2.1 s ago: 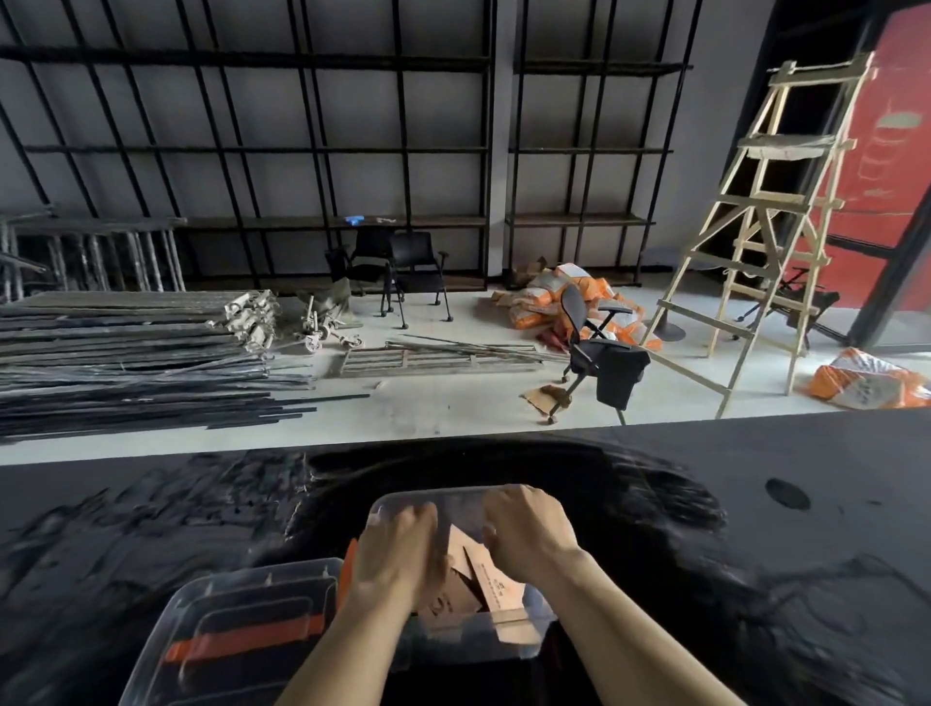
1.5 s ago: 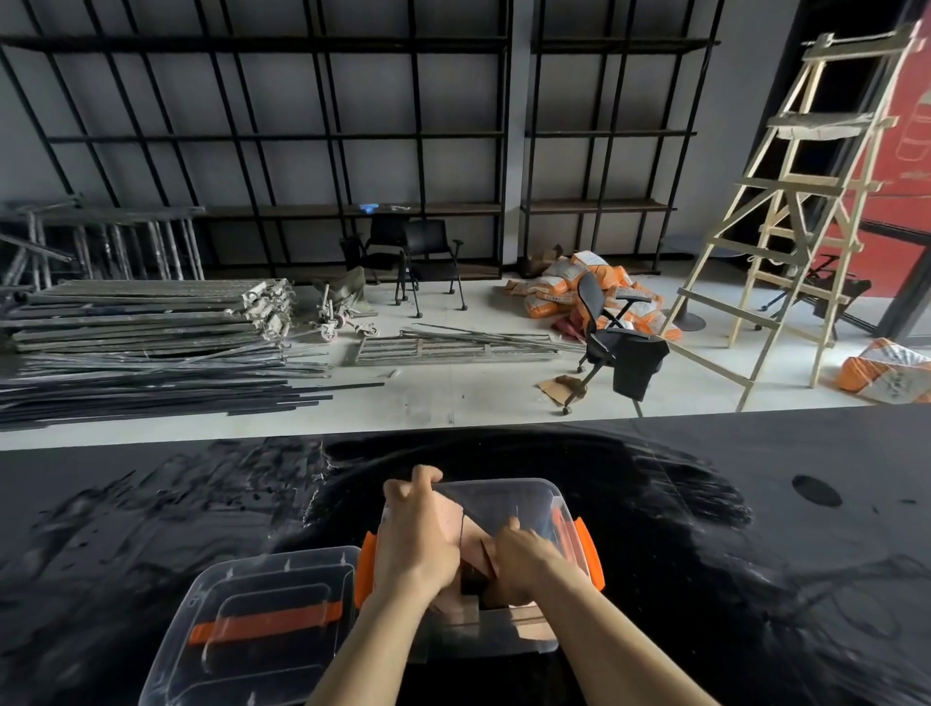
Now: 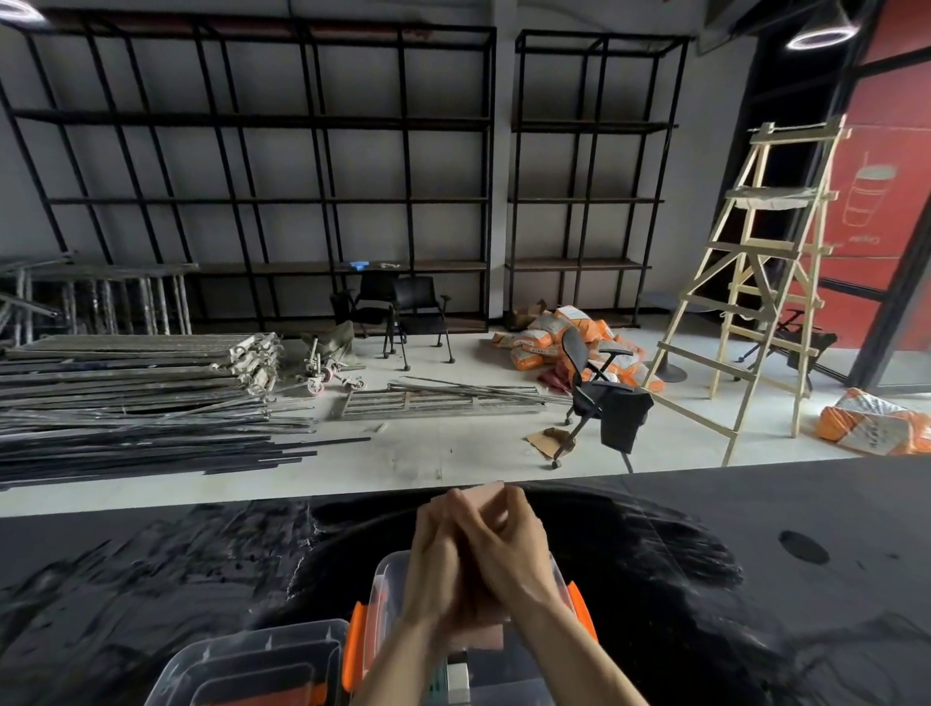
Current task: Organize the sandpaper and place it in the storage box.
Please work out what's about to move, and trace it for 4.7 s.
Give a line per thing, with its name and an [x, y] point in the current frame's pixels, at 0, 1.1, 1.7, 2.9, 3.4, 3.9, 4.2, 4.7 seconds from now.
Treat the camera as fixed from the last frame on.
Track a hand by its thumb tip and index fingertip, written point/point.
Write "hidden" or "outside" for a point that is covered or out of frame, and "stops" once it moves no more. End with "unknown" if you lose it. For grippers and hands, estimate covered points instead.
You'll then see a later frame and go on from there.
brown sandpaper sheets: [480, 524] [454, 523] [460, 540] [503, 616] [513, 631] [520, 643] [521, 645] [520, 658]
left hand: [471, 511]/[503, 518] [424, 504]/[413, 488] [417, 492]/[430, 501] [498, 600]/[503, 605] unknown
right hand: [450, 490]/[481, 517] [465, 542]/[482, 518] [494, 491]/[474, 518] [541, 576]/[546, 588] [548, 564]/[548, 581] [558, 556]/[555, 565] [601, 572]/[592, 557] [570, 655]/[594, 595]

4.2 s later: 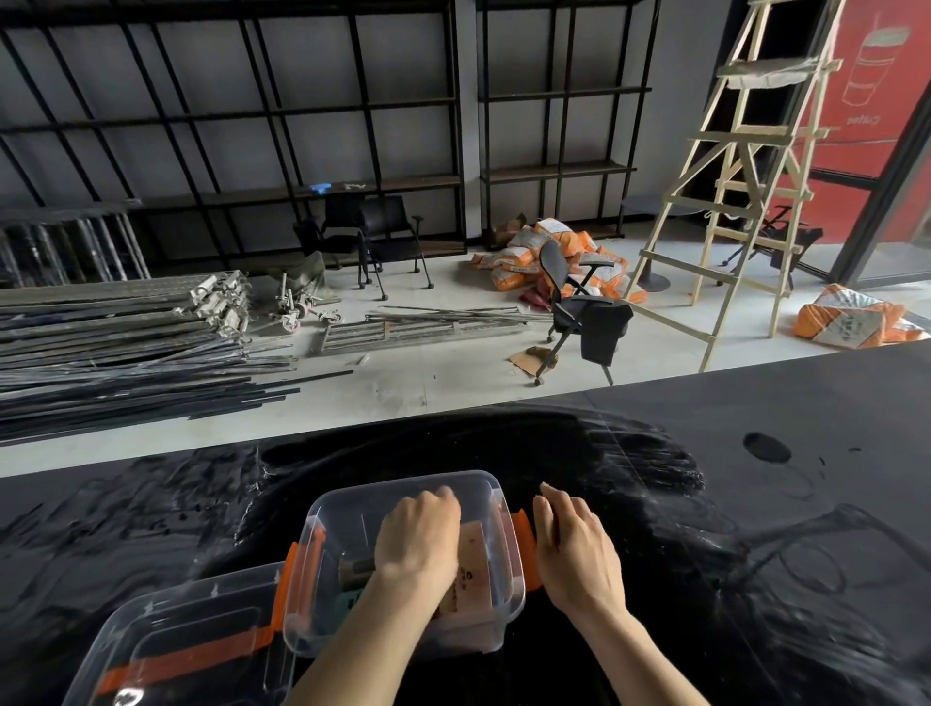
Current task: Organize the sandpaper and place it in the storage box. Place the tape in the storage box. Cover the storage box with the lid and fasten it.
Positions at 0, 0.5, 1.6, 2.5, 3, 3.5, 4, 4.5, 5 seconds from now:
clear lid with orange handle: [186, 652] [186, 652] [186, 652] [186, 652] [186, 652] [186, 652] [184, 669] [88, 628] [329, 450]
white tape roll: [381, 619] [381, 619] [381, 619] [388, 621] [355, 604] [359, 597] stops
green tape roll: [349, 604] [349, 604] [349, 604] [349, 604] [338, 644] stops
shiny metal cylinder: [359, 572] [359, 572] [377, 544] [359, 546] stops
left hand: [438, 551]/[441, 504] [451, 600]/[479, 538] [357, 559]/[385, 534] [310, 528]/[316, 481] [314, 530]/[318, 483] [158, 554]/[170, 524] [71, 666]/[54, 672] outside [190, 466]/[187, 461]
right hand: [547, 498]/[543, 481] [522, 574]/[549, 515] [430, 578]/[435, 573] [373, 591]/[386, 604] [380, 582]/[378, 587] [198, 535]/[194, 543] [185, 659]/[264, 604] [145, 581]/[185, 582] [433, 436]/[422, 411]

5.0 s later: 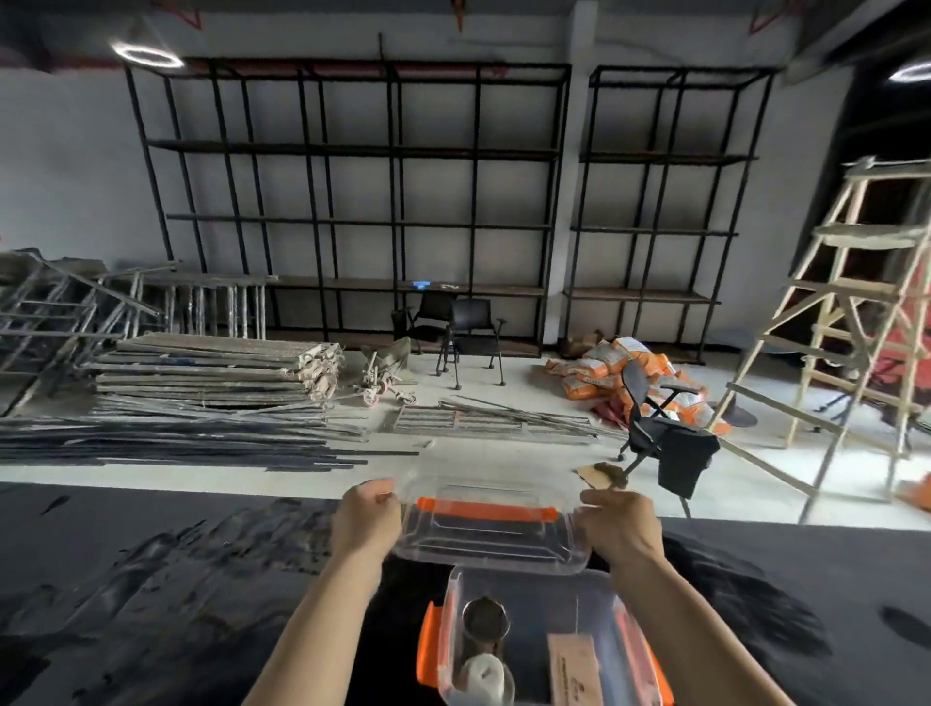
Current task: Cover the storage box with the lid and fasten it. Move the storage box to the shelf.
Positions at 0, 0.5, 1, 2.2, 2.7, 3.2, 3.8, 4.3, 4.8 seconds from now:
brown sandpaper sheets: [575, 674] [575, 674] [575, 674] [575, 674] [575, 674] [575, 674] [643, 688] outside hidden
clear storage box with orange latches: [538, 655] [538, 655] [538, 655] [538, 655] [538, 655] [544, 676] [614, 668] outside hidden
clear lid with orange handle: [490, 521] [543, 510] [545, 540] [543, 633] [545, 631] [545, 630] [619, 621] outside hidden
white tape roll: [484, 675] [484, 675] [484, 675] [484, 675] [484, 675] [484, 675] [550, 657] outside hidden
green tape roll: [480, 696] [480, 696] [480, 696] [480, 696] [480, 696] [480, 696] outside outside hidden
shiny metal cylinder: [486, 622] [486, 622] [486, 622] [486, 622] [486, 622] [486, 622] [552, 610] [812, 685] outside
left hand: [385, 510]/[395, 504] [447, 516]/[457, 480] [452, 487]/[445, 500] [468, 603]/[419, 595] [464, 598]/[449, 592] [460, 599]/[452, 582] [561, 596]/[518, 558] [824, 671]/[765, 607] outside
right hand: [582, 528]/[571, 503] [633, 539]/[622, 518] [628, 503]/[627, 527] [599, 614]/[645, 655] [612, 614]/[641, 636] [610, 611]/[639, 616] [687, 614]/[709, 612] outside unknown

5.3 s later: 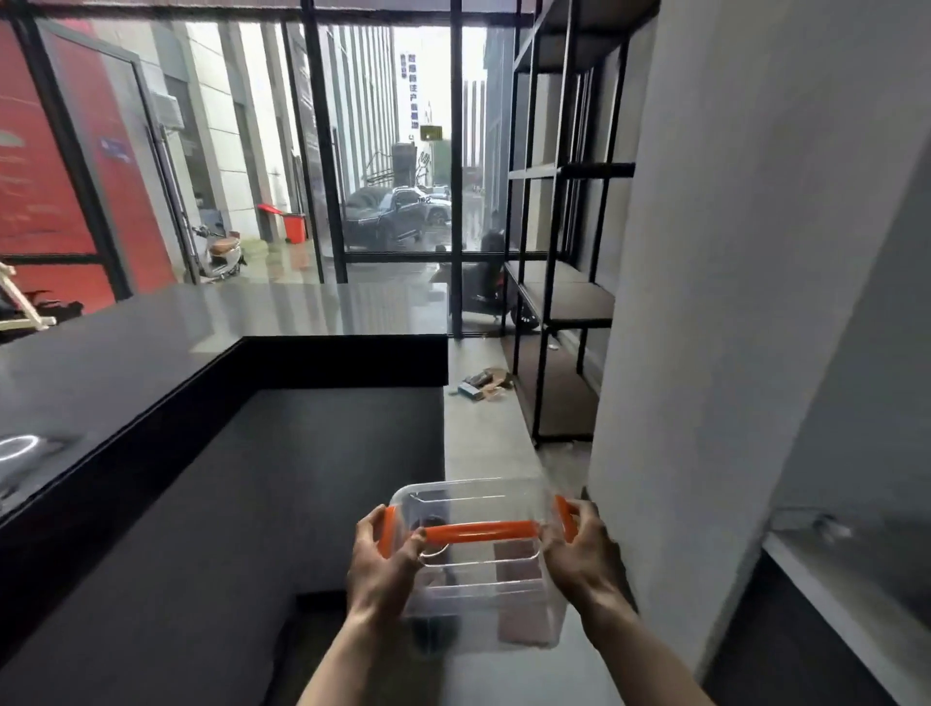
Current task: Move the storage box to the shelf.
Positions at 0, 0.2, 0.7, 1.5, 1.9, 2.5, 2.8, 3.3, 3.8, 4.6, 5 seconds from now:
brown sandpaper sheets: [524, 590] [574, 577] [564, 481] [545, 344] [542, 302] [500, 275] [492, 268] [506, 254] [551, 258] [558, 288] [554, 286]
clear storage box with orange latches: [480, 576] [532, 557] [535, 466] [531, 334] [530, 296] [491, 272] [484, 265] [499, 250] [546, 253] [556, 282] [554, 279]
clear lid with orange handle: [480, 536] [537, 518] [537, 434] [531, 314] [530, 281] [490, 260] [483, 255] [499, 242] [548, 245] [559, 275] [556, 274]
green tape roll: [432, 626] [487, 603] [501, 494] [510, 349] [515, 308] [481, 282] [474, 274] [490, 258] [538, 258] [549, 284] [547, 281]
shiny metal cylinder: [432, 537] [488, 518] [502, 435] [512, 317] [515, 284] [479, 263] [473, 257] [491, 243] [544, 246] [559, 274] [556, 273]
left hand: [433, 530]/[393, 505] [490, 512]/[444, 486] [499, 432]/[470, 416] [512, 312]/[496, 307] [514, 281]/[501, 278] [477, 261]/[467, 260] [472, 254]/[462, 254] [490, 241]/[483, 241] [544, 246]/[541, 247] [559, 283]/[560, 287] [555, 279]/[558, 278]
right hand: [537, 512]/[560, 500] [592, 502]/[612, 493] [578, 427]/[594, 421] [555, 314]/[564, 314] [549, 280]/[555, 281] [504, 259]/[508, 260] [497, 256]/[500, 257] [512, 244]/[516, 244] [559, 250]/[565, 252] [563, 277]/[569, 281] [562, 282]/[569, 286]

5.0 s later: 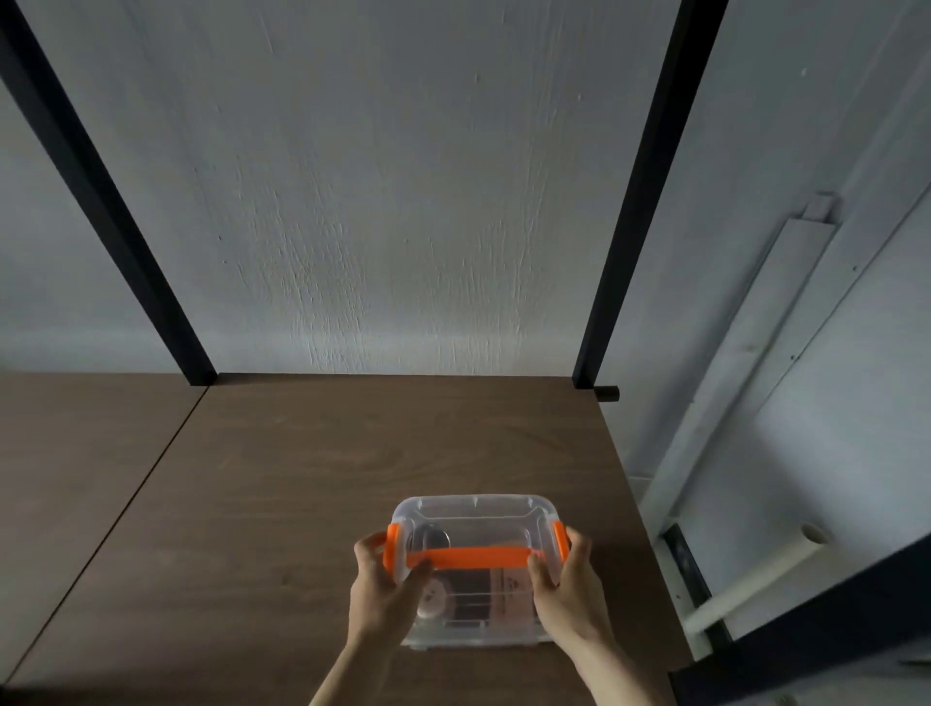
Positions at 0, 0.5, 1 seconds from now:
brown sandpaper sheets: [511, 595] [507, 612] outside
clear storage box with orange latches: [476, 579] [471, 600] outside
clear lid with orange handle: [476, 558] [471, 573] [503, 653]
white tape roll: [431, 598] [424, 612] outside
green tape roll: [429, 617] [423, 640] outside
shiny metal cylinder: [431, 546] [422, 566] [450, 661]
left hand: [434, 566]/[395, 541] [429, 596]/[396, 553] outside
right hand: [527, 548]/[559, 527] [530, 577]/[557, 539] outside

